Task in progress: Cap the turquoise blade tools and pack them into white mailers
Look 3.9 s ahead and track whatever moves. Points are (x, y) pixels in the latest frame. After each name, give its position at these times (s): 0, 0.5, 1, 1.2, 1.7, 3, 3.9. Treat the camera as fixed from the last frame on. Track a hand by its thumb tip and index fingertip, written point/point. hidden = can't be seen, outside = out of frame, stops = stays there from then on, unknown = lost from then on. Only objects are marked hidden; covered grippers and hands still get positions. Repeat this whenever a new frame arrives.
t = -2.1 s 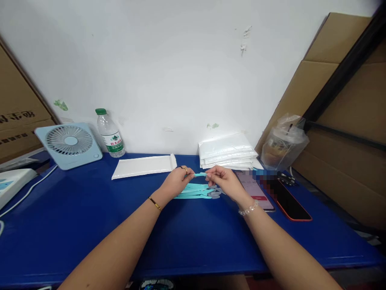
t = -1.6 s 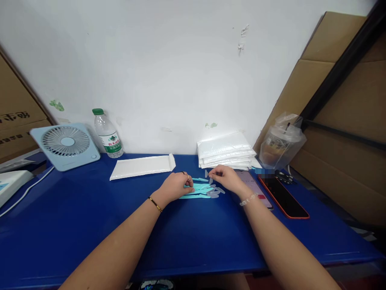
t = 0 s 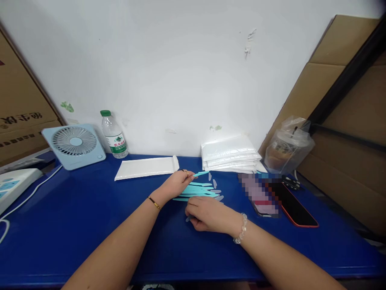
clear plastic blade cap: (188, 218) (204, 182) (216, 171) (214, 173) (211, 176) hidden hidden
left hand: (196, 176)/(196, 182) (196, 176)/(195, 181) (197, 178)/(197, 183) (196, 177)/(198, 181) (197, 180)/(198, 184) (191, 186)/(192, 180) (192, 171)/(194, 167)
right hand: (194, 219)/(189, 219) (208, 186)/(203, 186) (220, 171)/(221, 168) (220, 172)/(220, 168) (216, 175)/(217, 170) (218, 177)/(217, 173) (219, 171)/(219, 170)

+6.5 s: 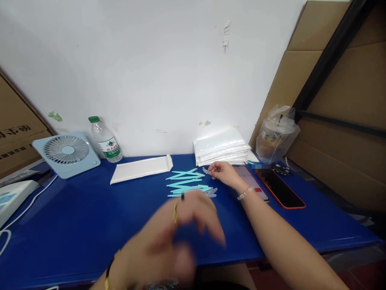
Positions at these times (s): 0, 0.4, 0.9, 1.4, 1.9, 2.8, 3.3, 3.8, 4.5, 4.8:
right hand: (208, 173)/(209, 172) (207, 173)/(207, 173) (207, 174)/(207, 173) (206, 177)/(205, 175) (213, 190)/(214, 189) (207, 177)/(206, 175) (205, 178)/(202, 178) (199, 171)/(199, 171) (204, 176)/(205, 178) (201, 179)/(201, 181)

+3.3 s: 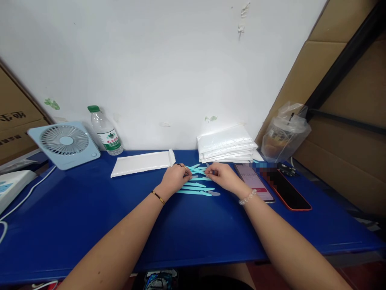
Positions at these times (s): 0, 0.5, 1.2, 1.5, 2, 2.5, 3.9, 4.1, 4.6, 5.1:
left hand: (191, 177)/(190, 177) (199, 177)/(197, 177) (191, 175)/(188, 177) (192, 176)/(189, 178) (194, 178)/(193, 178) (193, 188)/(193, 189) (191, 183)/(191, 188) (193, 183)/(192, 187) (193, 194)/(191, 193) (189, 177)/(187, 178)
right hand: (210, 175)/(206, 175) (205, 168)/(205, 168) (210, 174)/(210, 176) (206, 176)/(206, 178) (207, 179)/(208, 178) (217, 191)/(220, 191) (213, 184)/(211, 187) (209, 184)/(208, 187) (213, 167)/(214, 169) (209, 175)/(208, 176)

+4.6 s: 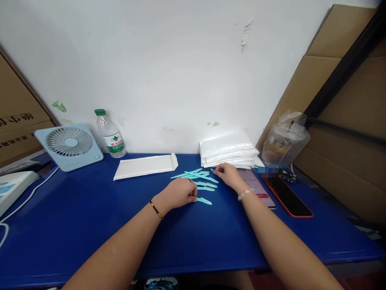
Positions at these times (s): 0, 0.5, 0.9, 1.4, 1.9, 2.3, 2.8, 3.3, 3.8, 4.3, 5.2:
white padded mailer: (146, 167) (146, 167) (146, 167) (146, 167) (146, 167) (146, 167) (146, 167) (146, 167) (147, 166) (178, 170) (185, 167)
bunch of turquoise blade tools: (199, 180) (199, 180) (199, 180) (200, 182) (199, 190) (201, 189) (200, 188) (197, 185) (216, 173) (237, 158) (201, 137)
left hand: (196, 198)/(194, 197) (192, 181)/(190, 183) (194, 183)/(192, 184) (197, 189)/(194, 176) (192, 194)/(193, 189) (196, 194)/(197, 187) (200, 191)/(199, 187) (208, 180)/(207, 168) (160, 179)/(159, 152) (181, 176)/(185, 164) (201, 169)/(186, 151)
right hand: (215, 171)/(216, 173) (212, 180)/(210, 181) (210, 182)/(208, 183) (209, 192)/(205, 169) (209, 193)/(203, 190) (209, 192)/(204, 188) (206, 171)/(197, 167) (190, 195)/(185, 183) (206, 169)/(206, 181) (228, 147)/(223, 159) (183, 128)/(191, 139)

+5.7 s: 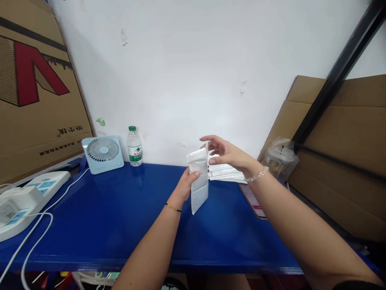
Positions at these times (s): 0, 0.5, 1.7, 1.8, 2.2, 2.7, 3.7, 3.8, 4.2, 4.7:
white padded mailer: (199, 179) (218, 183) (178, 169) (180, 169) (185, 168) (197, 166) stops
white padded mailer: hidden hidden (230, 159) (230, 159) (226, 161) (218, 157) (196, 159) (187, 158) (157, 164) (175, 178)
right hand: (209, 158)/(202, 145) (222, 172)/(216, 164) (195, 171)/(193, 170) (194, 172)/(192, 171) (237, 165)/(231, 156) (229, 157)/(227, 159) (211, 174)/(211, 183) (214, 174)/(214, 182) (215, 176)/(218, 186) (211, 178)/(209, 177)

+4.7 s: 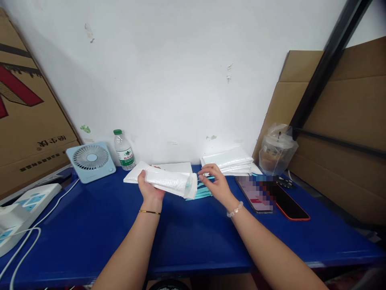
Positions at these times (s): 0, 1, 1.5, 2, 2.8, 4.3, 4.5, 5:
white padded mailer: (162, 180) (134, 185) (140, 188) stops
bunch of turquoise blade tools: (203, 189) (195, 192) (201, 190) (203, 190) (199, 194) stops
left hand: (145, 171)/(151, 168) (129, 177)/(122, 178) (195, 192)/(198, 186) (194, 198)/(194, 196) (194, 201)/(194, 202) (192, 195)/(192, 200) (189, 196)/(189, 201) (193, 196)/(194, 194)
right hand: (201, 176)/(199, 175) (206, 188)/(207, 190) (209, 198)/(210, 198) (210, 195)/(210, 195) (216, 192)/(215, 192) (213, 195)/(214, 198) (216, 196)/(218, 198) (213, 191)/(213, 192)

